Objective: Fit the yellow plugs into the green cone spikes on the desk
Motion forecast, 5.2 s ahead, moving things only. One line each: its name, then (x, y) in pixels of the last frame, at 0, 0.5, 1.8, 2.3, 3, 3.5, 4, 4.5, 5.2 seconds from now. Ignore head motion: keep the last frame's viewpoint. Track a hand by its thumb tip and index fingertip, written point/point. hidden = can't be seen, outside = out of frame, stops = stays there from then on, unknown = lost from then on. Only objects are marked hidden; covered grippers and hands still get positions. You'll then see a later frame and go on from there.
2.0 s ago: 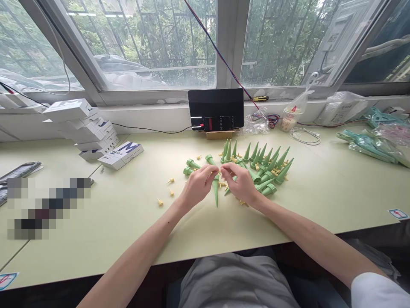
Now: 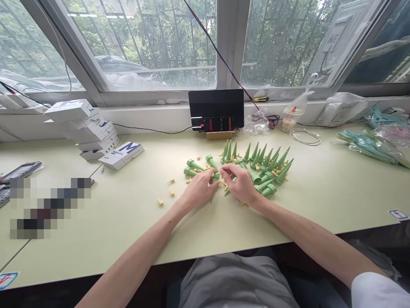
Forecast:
green cone spike: (215, 179) (213, 182) (216, 185) (216, 185) (214, 183) (214, 183) (214, 186) (219, 193) (225, 194)
left hand: (217, 181)/(219, 176) (219, 177)/(218, 172) (220, 182)/(221, 179) (221, 184)/(219, 183) (219, 179)/(220, 175) (220, 176)/(217, 173) (220, 178)/(217, 174) (221, 181)/(218, 183) (221, 183)/(212, 188)

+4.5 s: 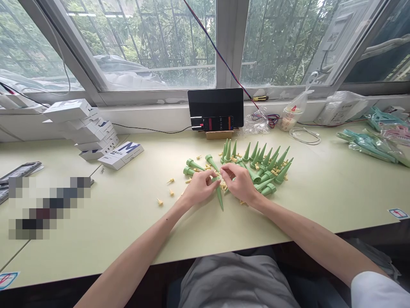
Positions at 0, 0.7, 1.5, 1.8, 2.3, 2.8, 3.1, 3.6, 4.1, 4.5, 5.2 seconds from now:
left hand: (220, 180)/(217, 183) (220, 183)/(211, 187) (221, 182)/(210, 189) (221, 181)/(211, 189) (221, 181)/(211, 189) (220, 181)/(214, 189) (219, 181)/(215, 190) (219, 180)/(216, 190) (218, 177)/(213, 188) (216, 174)/(208, 186) (217, 174)/(216, 181)
right hand: (222, 171)/(219, 175) (221, 172)/(219, 176) (220, 173)/(220, 178) (220, 174)/(219, 178) (220, 174)/(219, 179) (219, 176)/(218, 180) (219, 176)/(218, 180) (219, 176)/(219, 179) (219, 175)/(218, 178) (218, 174)/(218, 177) (231, 162)/(227, 164)

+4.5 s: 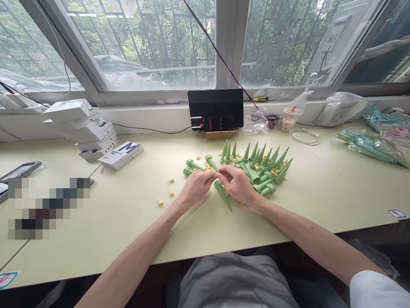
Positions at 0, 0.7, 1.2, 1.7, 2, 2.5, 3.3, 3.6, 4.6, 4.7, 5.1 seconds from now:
green cone spike: (222, 194) (222, 194) (222, 194) (222, 194) (222, 194) (222, 194) (222, 194) (224, 194) (212, 179) stops
left hand: (216, 175)/(208, 187) (217, 174)/(216, 181) (191, 161)/(191, 165) (194, 175)/(190, 179) (197, 178)/(194, 182) (199, 179)/(195, 184) (212, 176)/(207, 181) (222, 184)/(217, 187) (212, 168)/(211, 170) stops
right hand: (218, 174)/(217, 177) (230, 162)/(227, 164) (227, 165)/(225, 168) (224, 169)/(222, 172) (223, 170)/(222, 173) (223, 169)/(222, 173) (228, 163)/(225, 169) (228, 164)/(225, 170) (223, 170)/(218, 172) (222, 170)/(218, 172) (220, 172)/(218, 173)

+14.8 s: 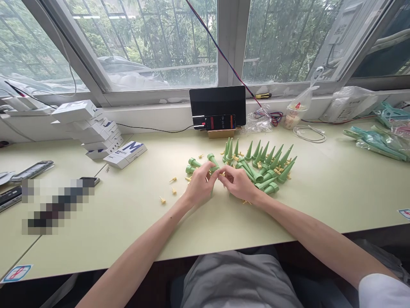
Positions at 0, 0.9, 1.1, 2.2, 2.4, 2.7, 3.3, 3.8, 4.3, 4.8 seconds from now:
right hand: (219, 176)/(218, 177) (219, 172)/(223, 182) (220, 171)/(226, 184) (221, 171)/(221, 175) (220, 172)/(221, 174) (219, 173)/(221, 175) (219, 174)/(219, 177) (219, 174)/(221, 177) (218, 175)/(221, 179) (221, 170)/(226, 183)

